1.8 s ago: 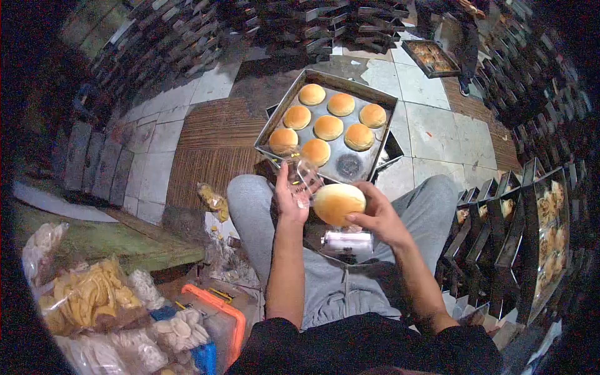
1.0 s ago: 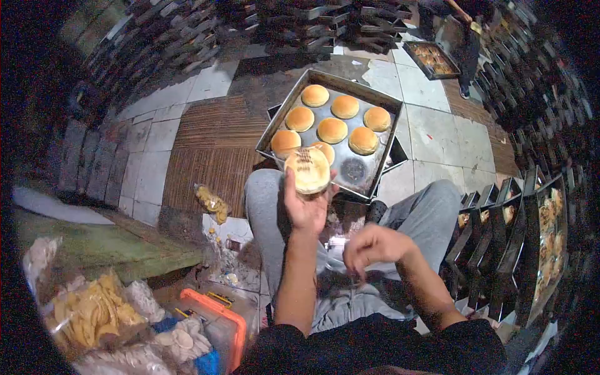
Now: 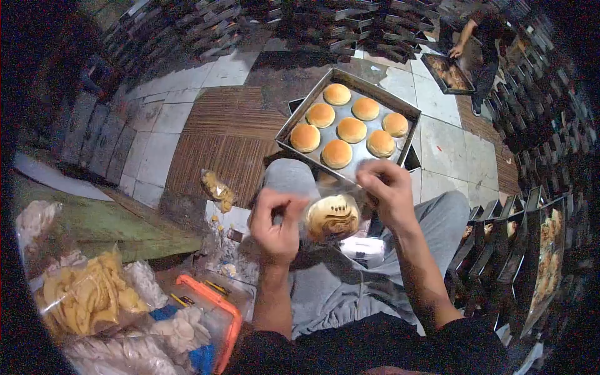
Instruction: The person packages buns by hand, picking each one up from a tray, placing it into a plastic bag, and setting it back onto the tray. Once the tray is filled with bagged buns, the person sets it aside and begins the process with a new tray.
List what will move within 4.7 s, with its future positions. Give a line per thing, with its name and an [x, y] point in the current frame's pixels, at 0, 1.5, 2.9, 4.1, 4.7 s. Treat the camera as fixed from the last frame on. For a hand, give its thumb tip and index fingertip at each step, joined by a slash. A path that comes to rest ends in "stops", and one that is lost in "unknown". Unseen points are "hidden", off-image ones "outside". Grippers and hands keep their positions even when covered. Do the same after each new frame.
round golden bun: [332, 218] [376, 171] stops
round golden bun: [381, 143] [381, 143] [378, 147] [334, 166] [338, 174]
clear printed plastic bag: [332, 216] [376, 171] stops
clear printed plastic bag: hidden hidden [311, 156] [333, 167] [334, 177]
left hand: [302, 196]/[292, 199] [267, 205]/[257, 190] [295, 141]/[306, 136] [311, 166]/[334, 154] [301, 174]/[330, 155]
right hand: [357, 177]/[357, 178] [359, 257]/[356, 246] [373, 136]/[377, 133] [352, 281]/[352, 278] [338, 241]/[342, 229]

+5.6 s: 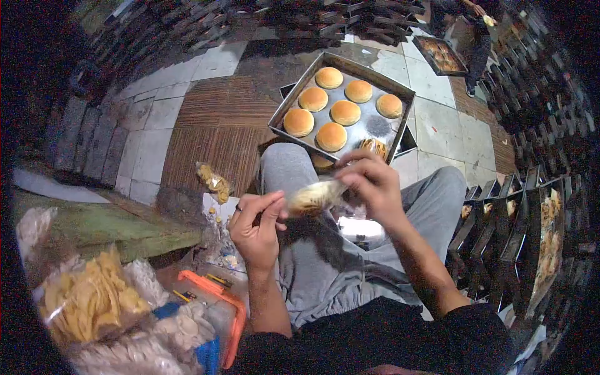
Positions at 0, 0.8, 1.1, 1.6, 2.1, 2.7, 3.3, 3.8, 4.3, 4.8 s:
round golden bun: [314, 197] [312, 206] [366, 141] [378, 123] stops
round golden bun: [331, 137] [331, 137] [331, 137] [331, 137] [331, 137] [331, 137] [326, 139] [335, 169] [345, 159] [303, 198]
clear printed plastic bag: [314, 197] [312, 206] [366, 141] [378, 123] stops
clear printed plastic bag: hidden hidden hidden hidden [358, 205] [331, 147] [282, 144] [310, 145] [339, 160] [300, 196]
left hand: [282, 201]/[275, 197] [321, 231]/[304, 217] [366, 213]/[363, 188] [359, 228]/[351, 223] [359, 198]/[355, 195] [331, 140]/[330, 134] [248, 128]/[267, 116] [301, 134]/[321, 124] [329, 155]/[349, 147] [287, 213]/[277, 207]
right hand: [343, 182]/[343, 174] [337, 191]/[327, 195] [386, 130]/[375, 139] [360, 247]/[357, 228] [397, 213]/[392, 201] [331, 201]/[341, 148] [318, 137]/[330, 121] [347, 206]/[346, 174] [354, 227]/[354, 222] [329, 190]/[329, 183]

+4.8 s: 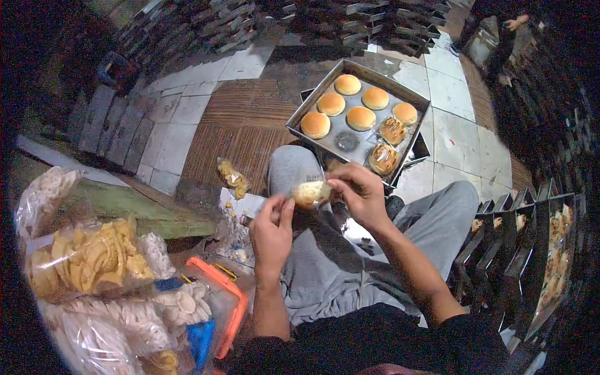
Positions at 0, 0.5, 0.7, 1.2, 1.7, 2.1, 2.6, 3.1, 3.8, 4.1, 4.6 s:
round golden bun: [310, 193] [306, 166] [325, 177] [316, 186] [336, 189] [347, 140] stops
round golden bun: [361, 118] [361, 118] [361, 118] [361, 118] [361, 118] [361, 118] [361, 118] [361, 118] [361, 118] [360, 122] [364, 176]
clear printed plastic bag: [310, 193] [312, 171] [327, 185] [316, 187] [335, 189] [347, 140] stops
clear printed plastic bag: hidden hidden hidden hidden hidden hidden hidden [362, 203] [283, 149] [292, 143] [307, 148]
left hand: [292, 204]/[285, 199] [282, 159]/[275, 145] [279, 171]/[277, 167] [300, 174]/[287, 180] [340, 217]/[342, 196] [349, 215]/[347, 209] [375, 220]/[368, 210] [364, 190]/[375, 178] [276, 129]/[276, 126] [275, 121]/[278, 115] [292, 133]/[300, 126]
right hand: [332, 184]/[332, 178] [309, 163]/[309, 147] [333, 171]/[330, 158] [347, 152]/[347, 156] [353, 178]/[345, 177] [368, 188]/[373, 190] [375, 240]/[370, 233] [379, 222]/[384, 187] [329, 163]/[319, 148] [356, 111]/[360, 109] [373, 188]/[373, 158]

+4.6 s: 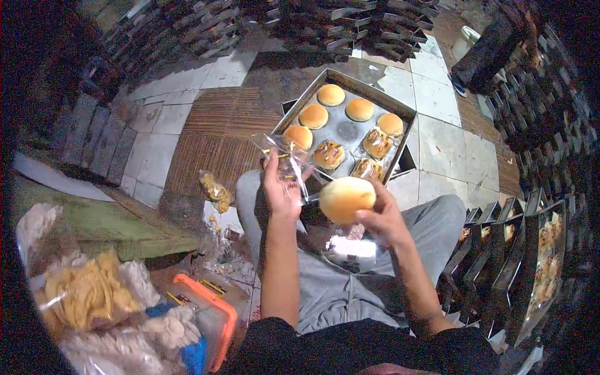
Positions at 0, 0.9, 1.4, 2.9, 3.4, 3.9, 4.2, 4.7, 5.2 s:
round golden bun: [347, 200] [295, 176] [294, 208] [351, 130] stops
round golden bun: [390, 125] [390, 125] [390, 125] [390, 125] [390, 125] [390, 125] [390, 125] [390, 124] [372, 202]
clear printed plastic bag: [289, 165] [296, 174] [294, 204] [351, 130] stops
clear printed plastic bag: hidden hidden hidden hidden hidden [373, 216] [365, 174] [295, 145] [316, 169]
left hand: [271, 156]/[279, 146] [263, 174]/[295, 161] [272, 201]/[272, 198] [342, 178]/[327, 153] [372, 225]/[369, 216] [373, 208]/[375, 199] [392, 210]/[390, 172] [288, 138]/[291, 134] [297, 151]/[307, 145]
right hand: [356, 215]/[356, 181] [336, 211]/[336, 199] [316, 212]/[317, 202] [357, 194]/[363, 189] [350, 261]/[347, 248] [387, 229]/[386, 210] [353, 225]/[366, 176] [380, 117]/[389, 113] [385, 202]/[380, 180]

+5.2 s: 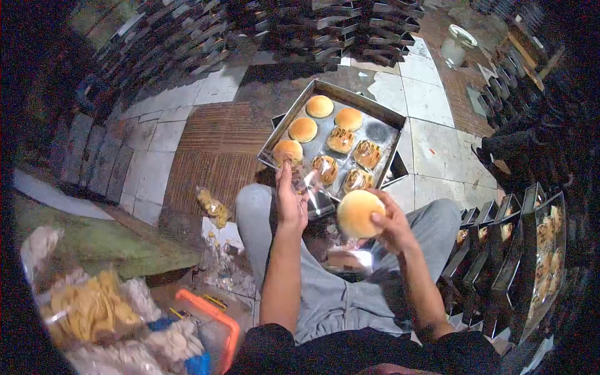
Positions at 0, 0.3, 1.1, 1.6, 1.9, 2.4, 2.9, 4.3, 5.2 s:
round golden bun: [361, 214] [321, 214] [294, 199] [275, 192] [289, 192] [280, 193] [295, 231] [297, 215] [375, 127]
clear printed plastic bag: [304, 184] [302, 191] [283, 195] [270, 186] [291, 187] [283, 189] [298, 230] [299, 215] [375, 127]
left hand: [284, 168]/[295, 160] [284, 184]/[310, 169] [268, 200]/[293, 178] [245, 201]/[267, 176] [254, 200]/[277, 179] [240, 211]/[268, 184] [248, 243]/[281, 224] [251, 209]/[243, 216] [329, 245]/[327, 237]
right hand: [373, 213]/[369, 191] [337, 251]/[325, 225] [309, 261]/[312, 251] [312, 302]/[311, 290] [308, 318]/[309, 309] [307, 271]/[310, 263] [317, 246]/[313, 237] [316, 188]/[318, 193] [378, 194]/[385, 192]

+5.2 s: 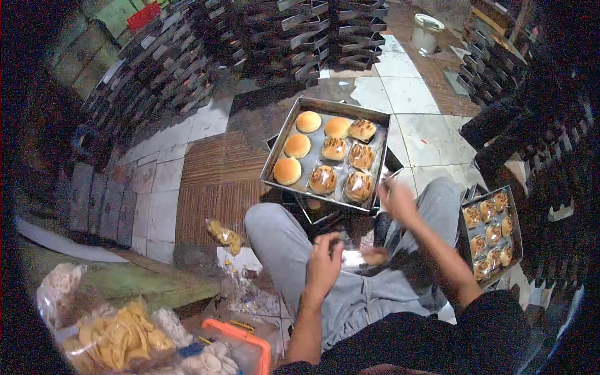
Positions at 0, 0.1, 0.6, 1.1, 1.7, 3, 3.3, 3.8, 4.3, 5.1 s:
round golden bun: [337, 128] [337, 128] [337, 128] [337, 128] [337, 128] [326, 190] [318, 189] [306, 218] [303, 238] [298, 241]
clear printed plastic bag: hidden hidden [361, 250] [367, 219] [275, 177] [315, 192] [304, 192] [303, 225] [295, 244] [294, 243]
left hand: [341, 245]/[337, 238] [353, 252]/[349, 249] [363, 249]/[357, 243] [364, 238]/[379, 220] [263, 171]/[269, 166] [290, 203]/[308, 183] [289, 198]/[306, 182] [276, 234]/[298, 213] [274, 243]/[272, 240] [294, 263]/[287, 261]
right hand: [377, 190]/[384, 186] [365, 248]/[367, 245] [370, 261]/[363, 252] [371, 254]/[366, 223] [324, 136]/[326, 129] [332, 240]/[318, 219] [321, 231]/[312, 219] [336, 240]/[332, 227] [315, 235]/[312, 228] [309, 229]/[308, 238]

